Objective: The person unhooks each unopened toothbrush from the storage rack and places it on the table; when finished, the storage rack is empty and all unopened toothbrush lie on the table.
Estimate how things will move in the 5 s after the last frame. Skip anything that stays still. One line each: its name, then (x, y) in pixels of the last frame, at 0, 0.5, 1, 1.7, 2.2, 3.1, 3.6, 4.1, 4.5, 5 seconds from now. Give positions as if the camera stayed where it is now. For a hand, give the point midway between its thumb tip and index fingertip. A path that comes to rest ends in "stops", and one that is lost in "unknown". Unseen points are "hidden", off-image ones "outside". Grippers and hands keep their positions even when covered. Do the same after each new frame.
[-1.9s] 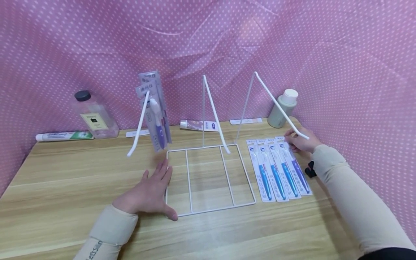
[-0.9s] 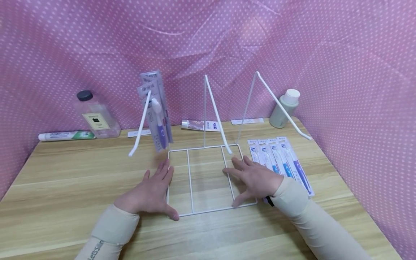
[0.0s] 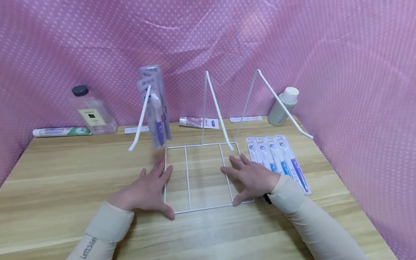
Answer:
packaged purple toothbrush: (155, 116) (155, 116) (156, 113) (157, 115) (152, 131) (147, 173) (123, 175) (98, 176) (122, 173) (135, 179)
left hand: (171, 188) (130, 115) (128, 76) (139, 85) (136, 100) (121, 142) unknown

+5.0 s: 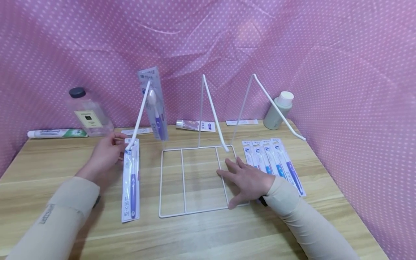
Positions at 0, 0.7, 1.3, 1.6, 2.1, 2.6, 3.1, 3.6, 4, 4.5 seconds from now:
packaged purple toothbrush: (154, 106) (154, 106) (154, 106) (154, 106) (154, 106) (154, 106) (155, 108) (158, 119) (157, 125) (151, 140)
left hand: (125, 141) (129, 150) (129, 149) (130, 142) (125, 86) (127, 72) (140, 80) (138, 87) (134, 93) (130, 106)

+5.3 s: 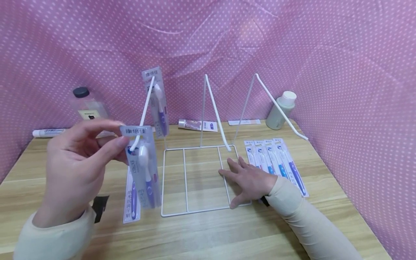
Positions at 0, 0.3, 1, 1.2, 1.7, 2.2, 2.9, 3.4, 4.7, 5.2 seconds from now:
packaged purple toothbrush: (144, 167) (142, 176) (111, 177) (96, 167) (91, 161) (100, 167) (113, 180) (115, 183) (120, 185) (120, 185)
left hand: (121, 135) (117, 143) (64, 135) (51, 123) (57, 114) (85, 123) (108, 143) (113, 148) (114, 154) (117, 152)

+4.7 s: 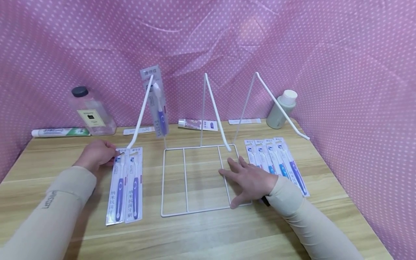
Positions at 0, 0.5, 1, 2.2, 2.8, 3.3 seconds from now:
packaged purple toothbrush: (157, 102) (157, 102) (157, 102) (157, 103) (156, 106) (152, 122)
left hand: (114, 154) (117, 152) (115, 142) (143, 74) (142, 79) (137, 93)

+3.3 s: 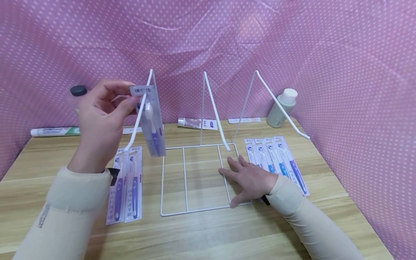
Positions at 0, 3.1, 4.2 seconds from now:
packaged purple toothbrush: (151, 121) (85, 182) (84, 187)
left hand: (136, 92) (54, 136) (76, 145)

